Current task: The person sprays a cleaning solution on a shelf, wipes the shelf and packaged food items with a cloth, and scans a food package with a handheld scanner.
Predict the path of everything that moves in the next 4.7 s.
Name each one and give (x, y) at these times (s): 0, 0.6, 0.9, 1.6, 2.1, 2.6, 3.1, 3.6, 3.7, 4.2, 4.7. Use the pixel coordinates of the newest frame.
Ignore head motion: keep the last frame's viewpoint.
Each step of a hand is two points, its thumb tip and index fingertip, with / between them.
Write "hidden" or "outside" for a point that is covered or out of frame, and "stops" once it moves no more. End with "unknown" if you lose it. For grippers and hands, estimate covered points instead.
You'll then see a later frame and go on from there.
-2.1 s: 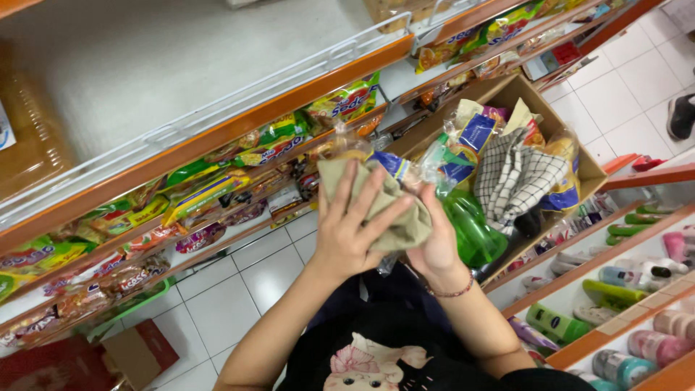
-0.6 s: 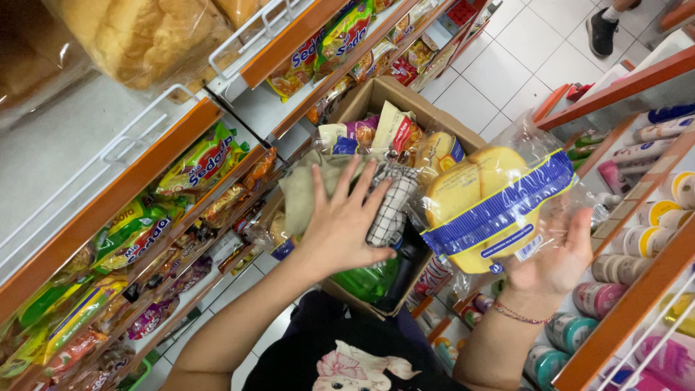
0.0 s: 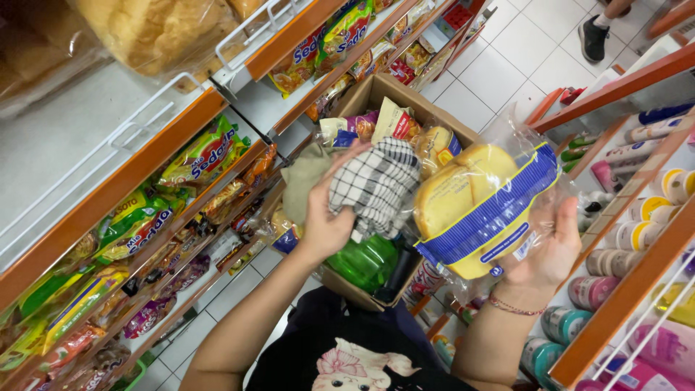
bread package with blue band: (485, 209) (428, 208) (347, 259) outside outside outside (85, 354) outside (111, 346) (320, 296) (533, 246)
black-and-white checkered cloth: (375, 187) (400, 263) (284, 299) outside outside outside outside outside outside (221, 339) (367, 183)
left hand: (350, 203)/(367, 152) (397, 352)/(401, 271) (311, 368)/(257, 303) outside outside outside outside outside outside (242, 380)/(233, 356) (359, 223)/(361, 165)
right hand: (577, 201)/(545, 174) (450, 261)/(415, 230) (343, 319)/(300, 295) outside outside/(50, 380) outside/(71, 347) (91, 331)/(90, 320) outside/(98, 372) (154, 353)/(133, 336) (271, 290)/(244, 268) (636, 310)/(627, 244)

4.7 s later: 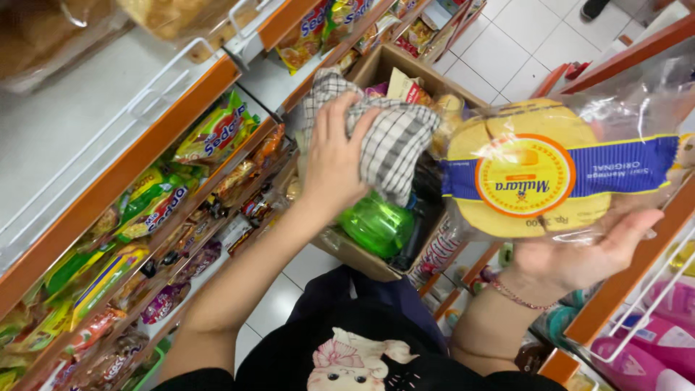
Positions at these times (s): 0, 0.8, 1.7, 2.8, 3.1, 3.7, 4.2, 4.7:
bread package with blue band: (548, 171) (554, 166) (557, 171) (275, 324) (162, 329) (139, 299) (78, 339) outside
black handheld barcode scanner: (426, 201) (426, 201) (455, 184) (185, 333) (118, 382) outside outside outside
left hand: (375, 173)/(373, 111) (446, 209)/(439, 172) (468, 191)/(476, 120) outside/(200, 287) outside/(116, 340) outside outside outside
right hand: (657, 215)/(644, 151) (639, 190)/(616, 155) (645, 194)/(628, 159) (363, 363)/(337, 361) (265, 319)/(257, 219) (173, 317)/(174, 242) (107, 356)/(104, 281) outside/(67, 353)

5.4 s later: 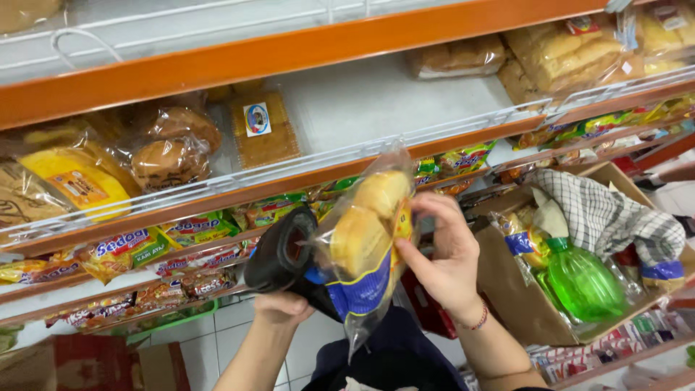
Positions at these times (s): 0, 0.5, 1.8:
bread package with blue band: (367, 244) (458, 155) outside
black handheld barcode scanner: (288, 258) (342, 205) (363, 60)
left hand: (304, 310)/(312, 236) (375, 251)/(368, 154) (394, 115)/(390, 76)
right hand: (394, 243)/(426, 188) (484, 158)/(530, 81) (548, 36)/outside

